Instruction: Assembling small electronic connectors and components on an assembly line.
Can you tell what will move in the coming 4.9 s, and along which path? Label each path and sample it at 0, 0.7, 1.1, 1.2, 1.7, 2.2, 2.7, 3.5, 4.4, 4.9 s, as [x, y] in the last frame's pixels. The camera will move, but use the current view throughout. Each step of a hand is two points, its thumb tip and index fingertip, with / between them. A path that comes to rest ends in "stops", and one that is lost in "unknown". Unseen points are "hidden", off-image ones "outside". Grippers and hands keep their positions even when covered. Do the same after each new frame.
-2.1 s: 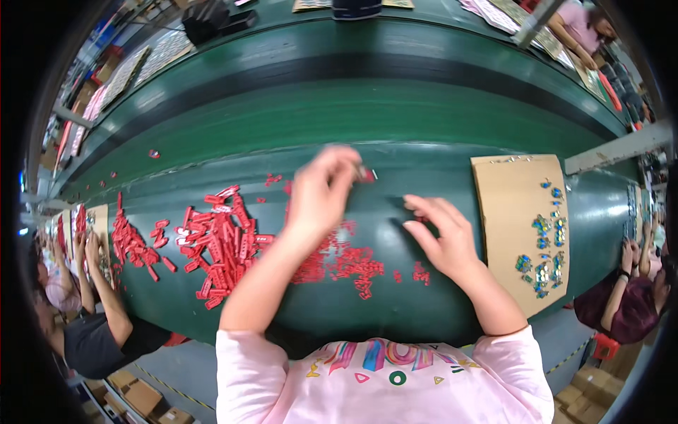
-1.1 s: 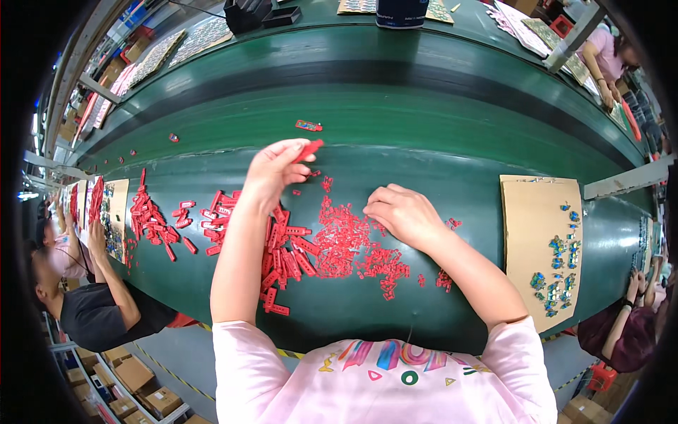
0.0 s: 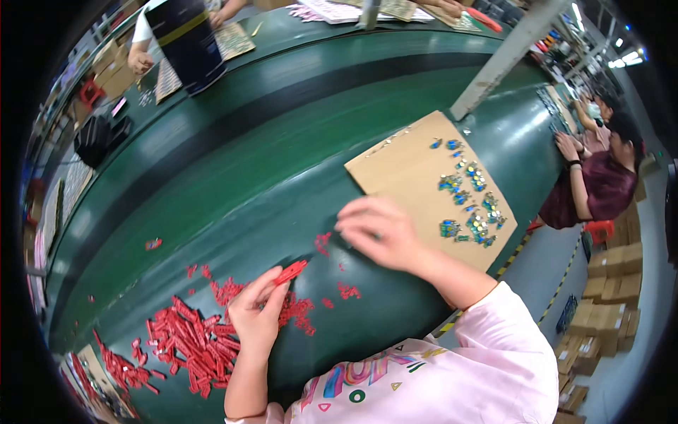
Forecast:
red plastic housing: [290, 272] [290, 274] [261, 278] [248, 286] [249, 286] [242, 284] [194, 254] [115, 275] stops
small blue-green circuit board: [435, 143] [399, 159] [293, 277] [291, 276] [288, 276] [277, 273] [219, 237] [131, 263] stops
red plastic housing: hidden hidden hidden hidden hidden hidden hidden [182, 291] [228, 277] [298, 267]
left hand: [285, 290]/[277, 268] [292, 288]/[285, 266] [298, 281]/[293, 258] [298, 282]/[294, 260] [296, 281]/[297, 262] [282, 276]/[289, 262] [234, 229]/[233, 214] [185, 293]/[180, 302] [219, 293]/[210, 277] [298, 281]/[290, 263]
right hand: [347, 231]/[342, 228] [409, 163]/[404, 151] [321, 278]/[308, 264] [318, 275]/[306, 262] [317, 266]/[305, 255] [306, 263]/[298, 258] [291, 240]/[278, 227] [250, 291]/[240, 288] [264, 271]/[256, 268] [316, 264]/[311, 259]

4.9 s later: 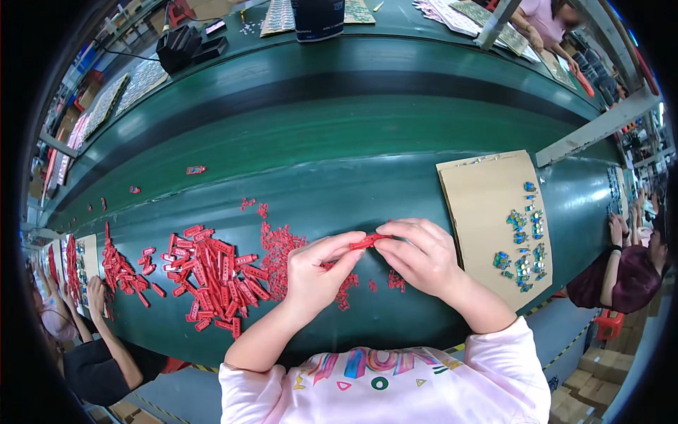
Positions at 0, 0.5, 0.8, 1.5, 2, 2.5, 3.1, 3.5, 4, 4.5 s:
red plastic housing: [366, 242] [365, 244] [388, 240] [373, 249] [355, 243] [379, 243] [355, 243] stops
small blue-green circuit board: hidden hidden hidden hidden hidden [527, 172] [359, 247] [359, 248] [358, 250] [354, 251]
left hand: [358, 256]/[360, 235] [354, 258]/[357, 236] [354, 259]/[359, 236] [338, 259]/[343, 237] [319, 258]/[317, 235] [333, 258]/[335, 234] [354, 256]/[358, 234] [358, 255]/[363, 236] [349, 254]/[357, 241] [339, 254]/[349, 244]
right hand: [385, 245]/[383, 239] [382, 248]/[378, 241] [409, 244]/[405, 233] [526, 189]/[527, 188] [535, 183]/[532, 180] [525, 181]/[526, 175] [384, 252]/[379, 236] [383, 249]/[378, 235] [373, 251]/[366, 240] [372, 248]/[364, 241]

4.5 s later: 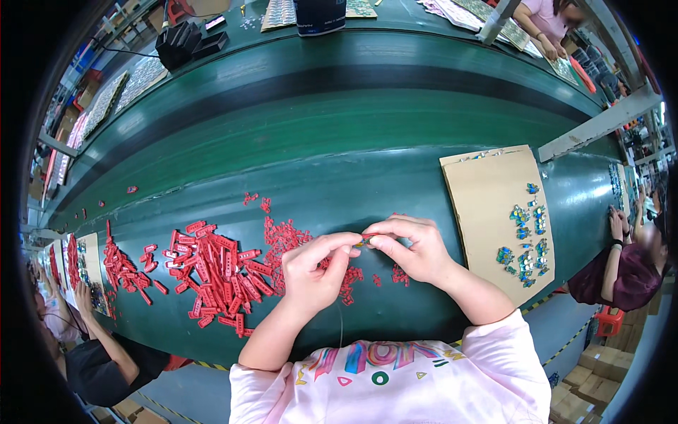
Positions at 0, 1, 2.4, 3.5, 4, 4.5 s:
red plastic housing: [363, 242] [241, 148] [165, 195] stops
small blue-green circuit board: [363, 245] [241, 148] [197, 163] [197, 163] hidden hidden
red plastic housing: hidden hidden [360, 258] [373, 254] [342, 243] [356, 240]
small blue-green circuit board: hidden hidden hidden hidden [532, 191] [470, 175]
left hand: [343, 248]/[353, 238] [229, 145]/[224, 139] [349, 263]/[350, 247] [359, 265]/[359, 246] [330, 257]/[327, 236] [343, 252]/[343, 231]
right hand: [376, 242]/[368, 235] [417, 253]/[409, 240] [388, 263]/[389, 257] [530, 185]/[533, 169] [533, 196]/[532, 188] [475, 190]/[471, 170]

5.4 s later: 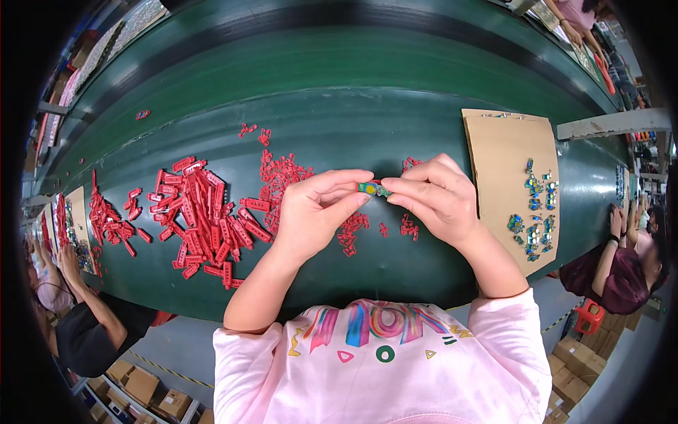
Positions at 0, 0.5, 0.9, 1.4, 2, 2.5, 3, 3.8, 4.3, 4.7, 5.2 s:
red plastic housing: [373, 187] [368, 185] [356, 128] [132, 124] stops
small blue-green circuit board: [373, 190] [365, 189] [353, 129] [259, 115] [148, 116] stops
left hand: [359, 199]/[366, 176] [351, 193]/[361, 177] [333, 131]/[345, 118] [372, 122]/[403, 63] [299, 368]/[303, 331] outside outside [211, 419]/[178, 347] outside/[179, 375] outside/[181, 401] outside
right hand: [391, 198]/[385, 184] [383, 191]/[375, 179] [405, 178]/[400, 158] [485, 214]/[488, 201] [469, 224]/[468, 215] [458, 223]/[455, 216] [452, 218]/[448, 209] [440, 209]/[433, 199] [427, 207]/[418, 198] [421, 206]/[412, 195] [408, 208]/[399, 198]

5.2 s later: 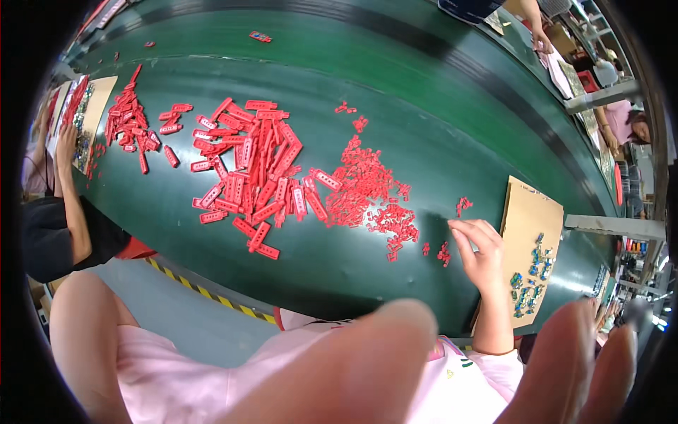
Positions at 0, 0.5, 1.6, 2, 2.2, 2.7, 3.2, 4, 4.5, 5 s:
red plastic housing: hidden hidden [296, 75] [431, 187] [424, 182] [432, 201] [440, 251] [437, 249] [436, 261] [436, 262]
left hand: outside [157, 194]/[164, 154] [297, 93]/[296, 88] [419, 186]/[431, 186] [415, 183]/[429, 176] [420, 196]/[431, 190] [434, 242]/[442, 234] [434, 242]/[438, 238] [435, 250]/[439, 247] [436, 252]/[439, 250]
right hand: [452, 234]/[449, 224] [441, 232]/[438, 221] [424, 249]/[427, 241] [454, 231]/[458, 222] [462, 237]/[465, 226] [453, 243]/[456, 234] [449, 251]/[451, 244] [450, 249]/[455, 240] [453, 249]/[458, 245] [453, 251]/[457, 247]

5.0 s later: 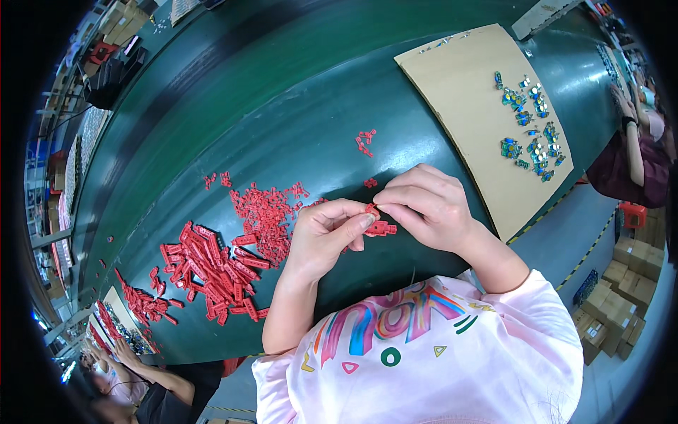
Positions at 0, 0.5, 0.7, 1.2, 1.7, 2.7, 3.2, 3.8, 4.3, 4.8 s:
red plastic housing: [378, 227] [377, 229] [377, 218] [367, 211] [376, 224] [379, 220] [384, 231] [376, 226] [354, 202] [365, 205]
tiny red plastic button: [372, 210] [372, 210] [370, 204] [378, 191] [392, 162] stops
tiny red plastic button: hidden hidden hidden hidden [395, 201] [379, 211] [382, 221] [360, 188] [360, 188] hidden
left hand: [369, 218]/[373, 212] [366, 217]/[372, 213] [365, 211]/[370, 206] [354, 203]/[361, 197] [364, 218]/[367, 206] [367, 217]/[372, 211] [370, 227]/[374, 223] [364, 222]/[365, 214] [345, 207]/[351, 195] [355, 216]/[355, 194]
right hand: [385, 203]/[383, 199] [382, 210]/[378, 208] [377, 207]/[373, 204] [387, 193]/[384, 189] [405, 199]/[406, 194] [393, 208]/[391, 203] [393, 218]/[391, 213] [394, 200]/[388, 196] [406, 188]/[393, 175] [401, 197]/[388, 188]

